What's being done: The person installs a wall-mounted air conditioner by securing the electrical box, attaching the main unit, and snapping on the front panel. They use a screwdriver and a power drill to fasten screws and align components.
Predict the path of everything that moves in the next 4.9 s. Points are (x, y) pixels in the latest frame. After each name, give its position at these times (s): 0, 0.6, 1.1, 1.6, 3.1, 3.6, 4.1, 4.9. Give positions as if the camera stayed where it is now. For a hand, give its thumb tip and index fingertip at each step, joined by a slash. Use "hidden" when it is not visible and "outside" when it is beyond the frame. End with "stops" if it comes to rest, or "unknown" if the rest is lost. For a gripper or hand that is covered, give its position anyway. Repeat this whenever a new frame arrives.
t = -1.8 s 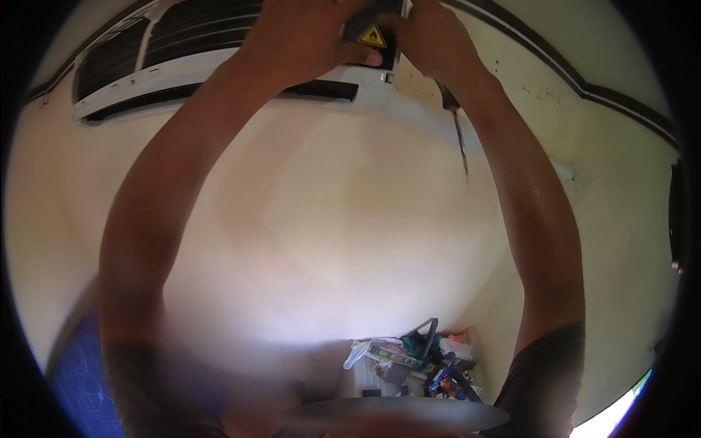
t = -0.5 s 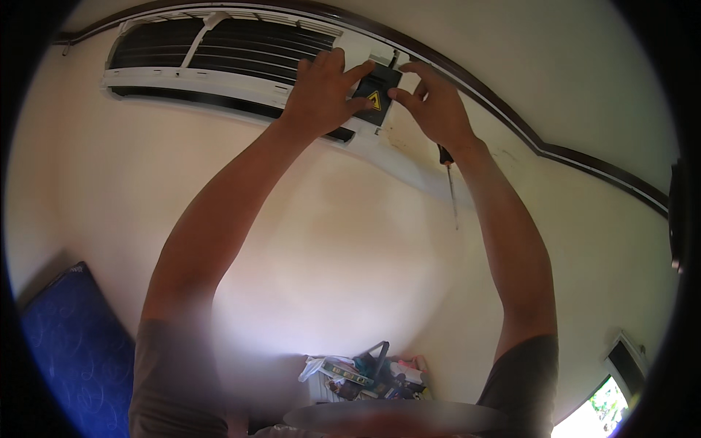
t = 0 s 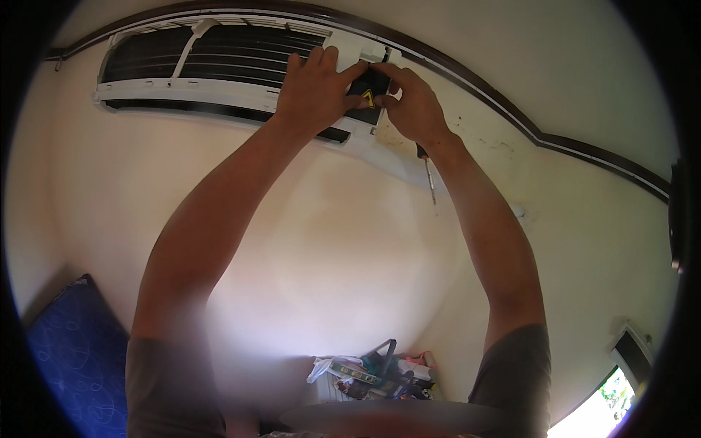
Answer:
long screwdriver with black and orange handle: (425, 164) (437, 166) hidden hidden (404, 289) (398, 302) (393, 333) (443, 329)
left hand: (362, 102)/(362, 66) (367, 101)/(366, 64) (349, 113)/(356, 98) (355, 116)/(363, 96) (313, 196)/(329, 181) (317, 222)/(332, 212) (329, 258)/(345, 255) (346, 162)/(324, 130)
right hand: (379, 98)/(375, 68) (383, 98)/(378, 73) (381, 98)/(373, 79) (381, 78)/(381, 72) (426, 321)/(451, 310) (418, 325)/(429, 321) (410, 364)/(420, 357) (458, 353)/(471, 347)

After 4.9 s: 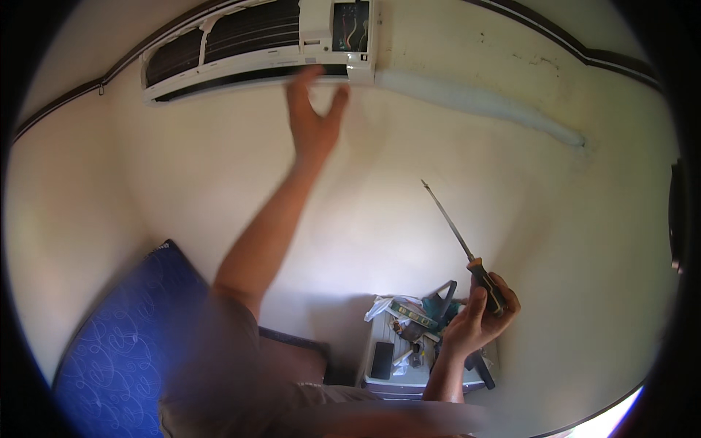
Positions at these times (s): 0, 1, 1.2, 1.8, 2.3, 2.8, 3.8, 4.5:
long screwdriver with black and orange handle: (470, 257) (462, 257) (468, 263) (435, 263) (426, 294) (459, 359) hidden hidden
left hand: (345, 89)/(318, 67) (337, 23)/outside (331, 25)/outside (319, 4)/outside (350, 98)/(353, 85) (390, 332)/(396, 331) (351, 161)/(341, 148) (333, 21)/(304, 26)
right hand: (483, 289)/(501, 285) (475, 285)/(493, 282) (481, 291)/(500, 288) (449, 286)/(464, 282) (447, 313)/(455, 308) (457, 363)/(462, 364) (417, 279)/(420, 267) (359, 40)/(339, 26)

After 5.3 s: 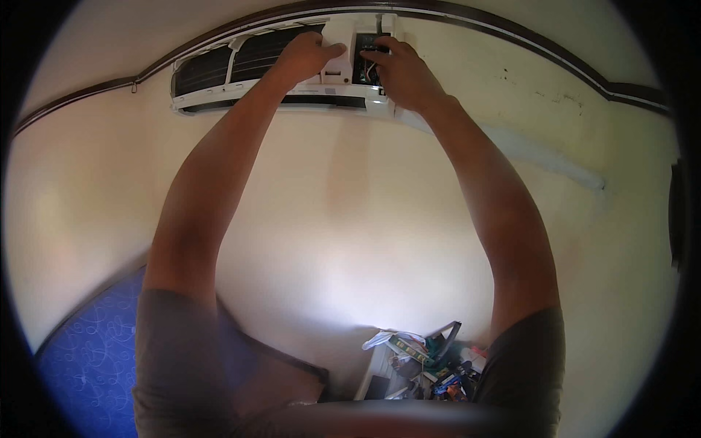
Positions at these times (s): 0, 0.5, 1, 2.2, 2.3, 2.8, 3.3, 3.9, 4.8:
blue and orange cordless drill: (452, 384) (452, 384) (456, 382) (547, 263) (539, 205) (392, 65) (398, 80) (353, 48) (390, 25)
right hand: (384, 68)/(365, 50) (475, 297)/(476, 292) (430, 390)/(432, 387) (542, 300)/(544, 289) (542, 250)/(546, 236) (430, 110)/(440, 82) (438, 126)/(442, 95) (385, 87)/(388, 58) (407, 67)/(408, 37)

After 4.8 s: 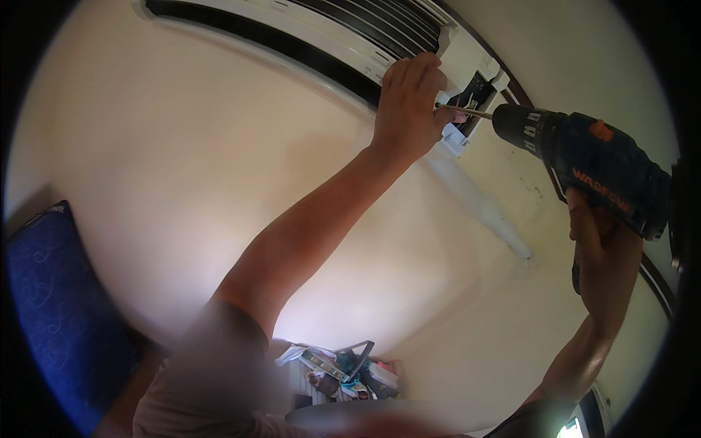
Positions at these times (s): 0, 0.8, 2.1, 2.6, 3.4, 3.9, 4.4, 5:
blue and orange cordless drill: (592, 164) (595, 157) (380, 402) (381, 411) stops
left hand: (458, 118)/(446, 89) (441, 122)/(438, 103) (405, 65)/(380, 38) (447, 80)/(402, 28) (441, 91)/(406, 60) (452, 97)/(419, 70) (455, 96)/(434, 68) (458, 96)/(446, 72)
right hand: (576, 200)/(585, 175) (577, 196)/(590, 150) (363, 405)/(371, 395) (359, 374)/(366, 365) (363, 140)/(373, 110) (490, 40)/(486, 43) (449, 28)/(443, 33) (446, 23)/(442, 29)

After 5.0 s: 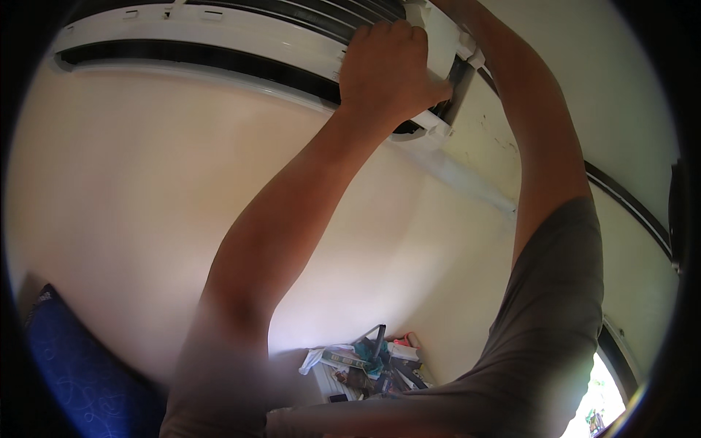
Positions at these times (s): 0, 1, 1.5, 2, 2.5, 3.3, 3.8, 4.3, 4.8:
left hand: (430, 82)/(412, 56) (438, 79)/(415, 61) (438, 87)/(413, 60) (432, 79)/(379, 46) (410, 62)/(359, 39) (391, 47)/(342, 31) (394, 44)/(356, 37) (410, 45)/(343, 29) (398, 42)/(336, 28)
right hand: outside/(392, 2) outside outside (459, 69)/(454, 65) (421, 74)/(416, 61) (402, 74)/(386, 56) (402, 83)/(382, 55) (401, 85)/(378, 55) (399, 79)/(385, 54)

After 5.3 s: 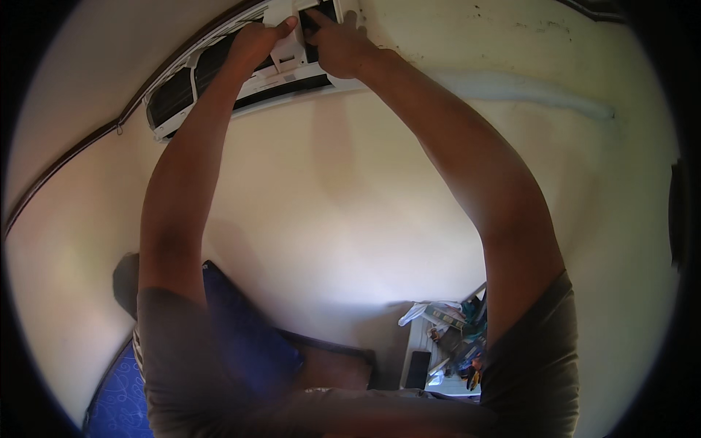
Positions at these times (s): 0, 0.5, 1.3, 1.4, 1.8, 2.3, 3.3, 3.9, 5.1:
left hand: (297, 21)/(276, 45) (290, 18)/(268, 42) (300, 18)/(273, 3) (300, 18)/(273, 4) (302, 17)/(272, 2) (319, 33)/(268, 5) (290, 7)/outside (289, 15)/outside (272, 311)/(283, 313)
right hand: (322, 51)/(309, 45) (338, 14)/(331, 5) outside (337, 3)/outside (324, 13)/(320, 5) outside (376, 0)/outside outside (287, 307)/(288, 290)

